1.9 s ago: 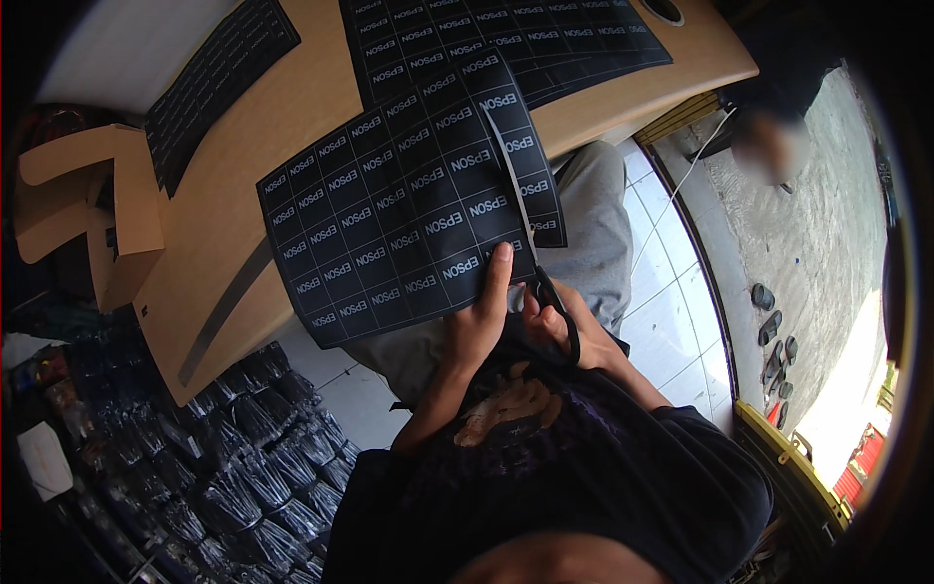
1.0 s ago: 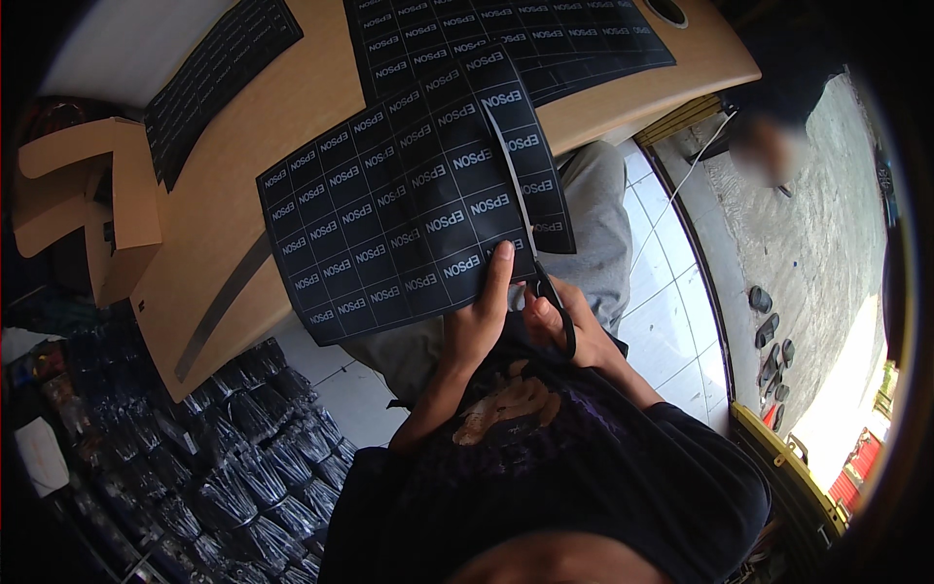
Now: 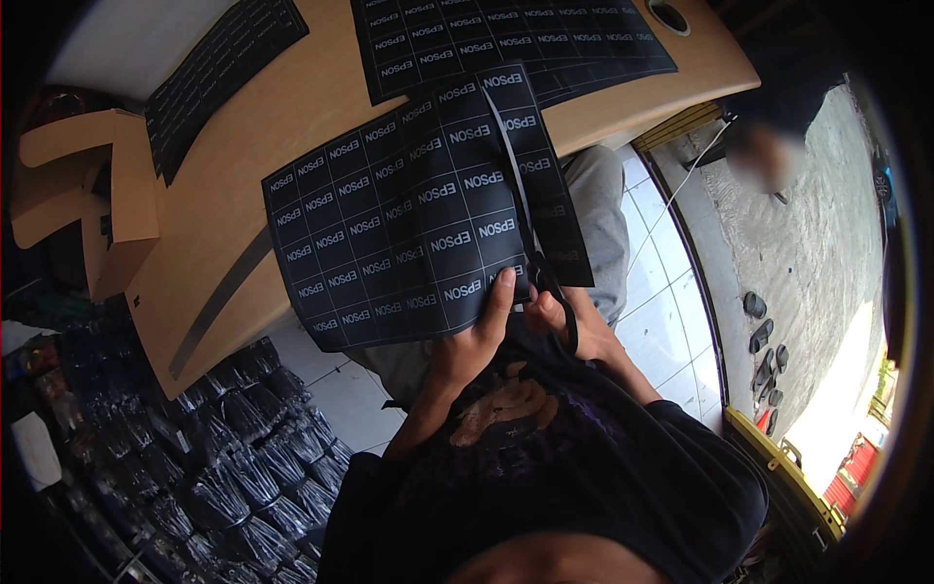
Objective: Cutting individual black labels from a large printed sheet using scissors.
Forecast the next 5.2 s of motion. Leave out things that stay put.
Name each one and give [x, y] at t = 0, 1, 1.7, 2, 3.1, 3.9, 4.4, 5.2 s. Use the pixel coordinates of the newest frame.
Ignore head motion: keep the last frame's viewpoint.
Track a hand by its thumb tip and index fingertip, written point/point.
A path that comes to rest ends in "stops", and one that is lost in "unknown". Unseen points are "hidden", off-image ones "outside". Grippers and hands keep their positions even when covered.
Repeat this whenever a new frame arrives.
large black-handled scissors: [534, 251] [530, 247] [528, 239] [526, 237] [521, 232] [518, 237] [518, 227] [563, 215]
black EPSON label sheet: [401, 223] [402, 224] [403, 227] [404, 228] [401, 233] [401, 228] [404, 217] [317, 96]
black EPSON label strip: hidden hidden hidden hidden hidden [524, 146] [528, 144] outside
left hand: [505, 276]/[495, 258] [513, 280]/[498, 260] [516, 292]/[495, 268] [513, 298]/[493, 271] [508, 302]/[487, 277] [461, 134]/[521, 90] [469, 131]/[511, 118] outside
right hand: [538, 301]/[527, 291] [529, 290]/[507, 282] [541, 289]/[503, 260] [532, 286]/[499, 247] [514, 274]/[492, 260] [510, 268]/[488, 257] [515, 269]/[492, 266] [562, 274]/[550, 277]

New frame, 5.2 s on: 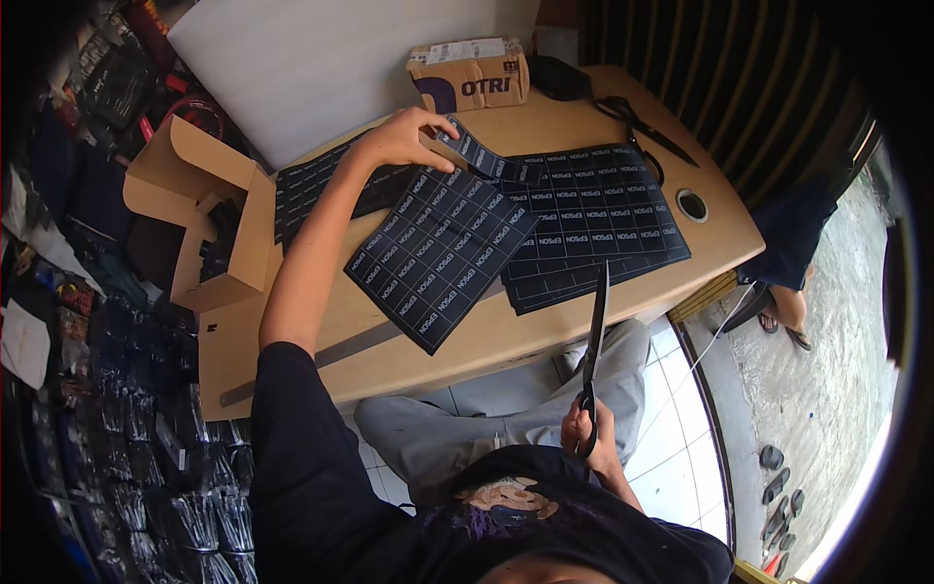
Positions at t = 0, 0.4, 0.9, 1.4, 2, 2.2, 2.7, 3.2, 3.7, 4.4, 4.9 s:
large black-handled scissors: [590, 372] [612, 319] [584, 269] [574, 288] [575, 395] [570, 398] [554, 394] stops
black EPSON label strip: [489, 161] [476, 159] [484, 315] [470, 342] [440, 347] [441, 378] [459, 391] stops
left hand: [447, 162]/[457, 140] [458, 180]/[452, 141] [477, 346]/[491, 307] [474, 350]/[473, 303] [431, 373]/[449, 298] [436, 397]/[466, 323] [450, 412]/[491, 339] stops
right hand: [581, 414]/[573, 419] [588, 402]/[580, 368] [504, 358]/[527, 320] [528, 399]/[539, 348] [635, 481]/[612, 428] [637, 475]/[606, 428] [637, 470]/[598, 433] [646, 470]/[595, 436] stops

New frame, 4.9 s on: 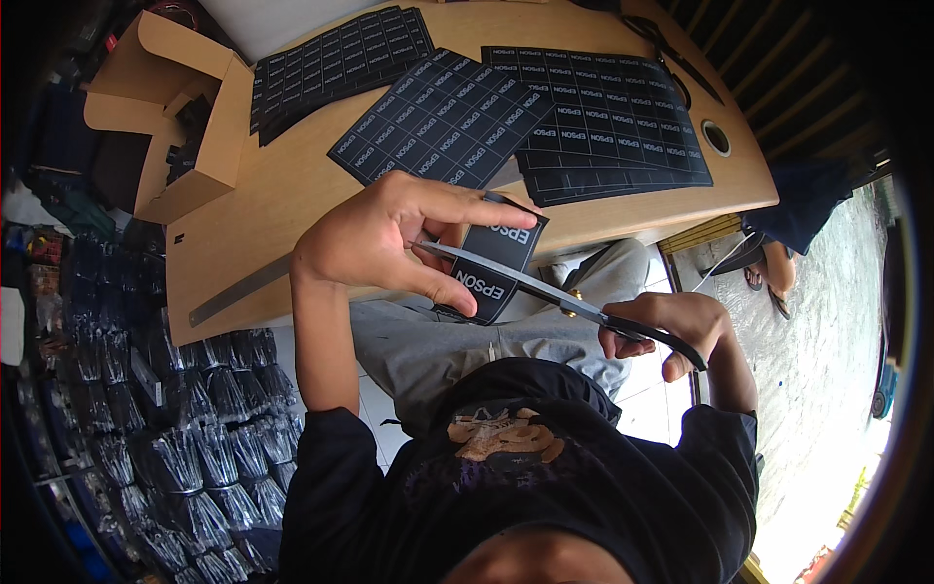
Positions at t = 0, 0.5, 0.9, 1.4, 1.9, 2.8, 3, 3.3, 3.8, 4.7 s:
large black-handled scissors: [574, 304] [572, 303] [570, 304] [567, 306] [565, 308] [581, 308] [588, 295] [593, 277] [588, 267] [595, 149]
black EPSON label strip: [483, 288] [483, 288] [480, 289] [476, 293] [470, 298] [433, 308] [395, 258] [256, 143] [213, 155] [477, 230]
small black EPSON label: hidden hidden hidden hidden hidden [482, 212] [387, 151] [203, 107] [173, 123] hidden
left hand: [464, 314]/[520, 221] [467, 310]/[528, 222] [465, 310]/[526, 222] [455, 319]/[513, 225] [459, 319]/[514, 225] [445, 297]/[493, 203] [393, 206]/[404, 136] [223, 112]/[211, 90] [184, 131]/[159, 130] [477, 237]/[480, 197]
right hand: [676, 394]/[613, 355] [674, 391]/[616, 353] [666, 384]/[622, 354] [655, 377]/[632, 359] [646, 381]/[634, 363] [640, 372]/[642, 358] [638, 361]/[641, 357] [645, 346]/[641, 349] [630, 348]/[622, 347] [488, 236]/[518, 199]

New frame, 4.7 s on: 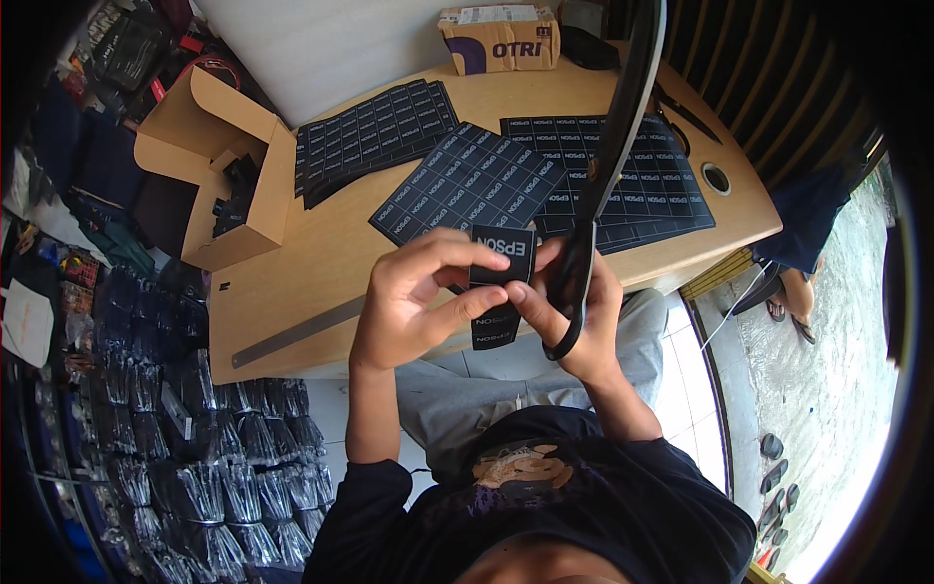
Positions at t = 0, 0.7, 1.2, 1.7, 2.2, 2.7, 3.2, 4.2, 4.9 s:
large black-handled scissors: [591, 212] [589, 300] [585, 336] [567, 338] stops
black EPSON label strip: [498, 288] [427, 288] [454, 320] [472, 335] stops
left hand: [498, 293]/[499, 260] [428, 297]/[422, 244] [454, 345]/[465, 281] [470, 352]/[492, 300] [468, 363]/[489, 303] [466, 363]/[488, 304] [464, 358]/[485, 299] stops
right hand: [508, 292]/[531, 260] [621, 404]/[615, 348] [666, 418]/[628, 380] [662, 416]/[619, 377] [659, 417]/[619, 381] [658, 417]/[620, 383] [648, 405]/[627, 385] [645, 401]/[629, 381] [642, 401]/[638, 386]

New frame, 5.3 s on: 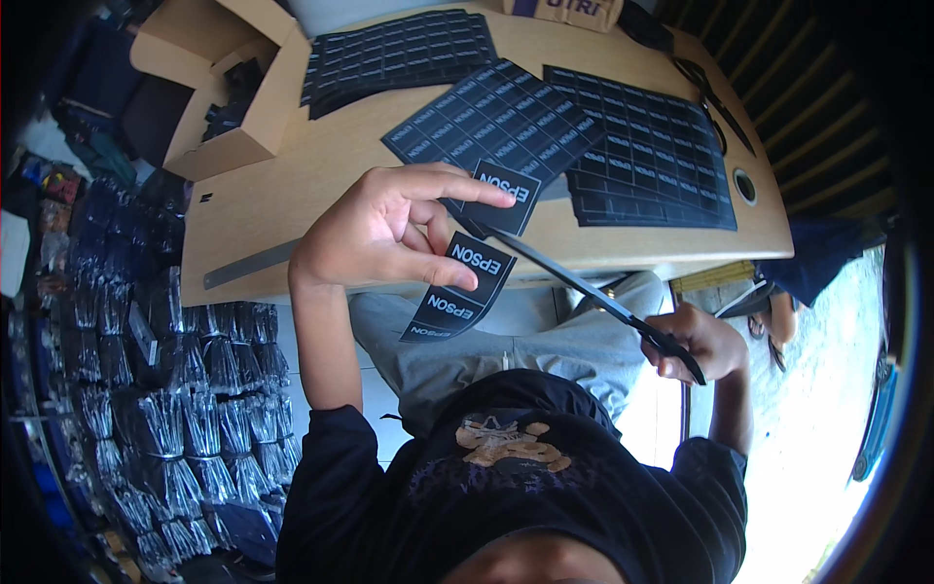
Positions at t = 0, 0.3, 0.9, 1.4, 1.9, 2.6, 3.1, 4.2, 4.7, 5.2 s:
large black-handled scissors: [598, 299] [632, 296] [626, 291] [653, 233] [642, 187] [605, 309] [581, 314] stops
black EPSON label strip: [458, 291] [373, 186] [266, 120] [420, 143] [552, 260] [477, 235] [495, 285] [504, 287] stops
small black EPSON label: [501, 197] [358, 96] [240, 84] hidden hidden hidden hidden hidden hidden hidden
left hand: [465, 282]/[501, 197] [367, 152]/[369, 101] [250, 106]/[221, 90] [404, 166]/[389, 149] [542, 261]/[548, 230] [484, 257]/[492, 189] [497, 309]/[525, 250] [506, 312]/[535, 251] stops
right hand: [663, 375]/[660, 367] [674, 359]/[662, 361] [662, 351]/[646, 356] [657, 346]/[612, 297] [562, 273]/[581, 247] [656, 404]/[624, 362] [658, 397]/[617, 366] [660, 393]/[619, 366] [655, 386]/[631, 372] [649, 383]/[630, 371]

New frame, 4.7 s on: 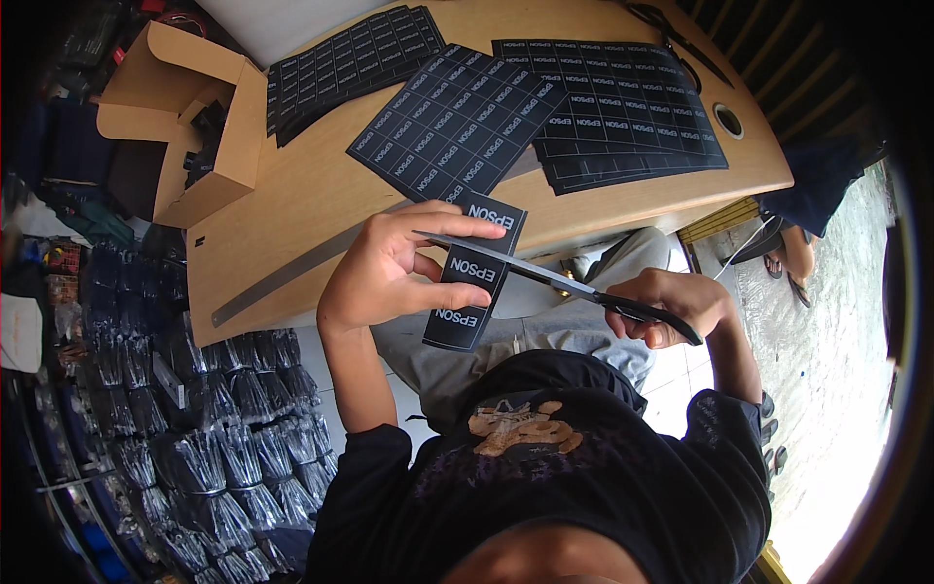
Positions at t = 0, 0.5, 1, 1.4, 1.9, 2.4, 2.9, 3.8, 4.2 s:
large black-handled scissors: [566, 285] [563, 283] [563, 284] [562, 284] [561, 285] [609, 260] [625, 254] [631, 233] [584, 162]
black EPSON label strip: [474, 273] [473, 272] [473, 272] [472, 274] [470, 276] [363, 232] [218, 153] [240, 155] [501, 249]
small black EPSON label: hidden hidden hidden hidden hidden [360, 153] [202, 130] hidden hidden
left hand: [481, 299]/[498, 230] [481, 295]/[497, 225] [483, 301]/[496, 217] [479, 306]/[495, 214] [477, 309]/[492, 215] [374, 218]/[362, 144] [216, 141]/[195, 139] [225, 110]/[221, 118] [496, 259]/[497, 230]
right hand: [656, 350]/[635, 336] [649, 347]/[634, 335] [641, 349]/[635, 336] [640, 350]/[640, 338] [639, 352]/[634, 338] [675, 334]/[650, 326] [679, 319]/[644, 323] [644, 344]/[619, 304] [546, 277]/[547, 236]

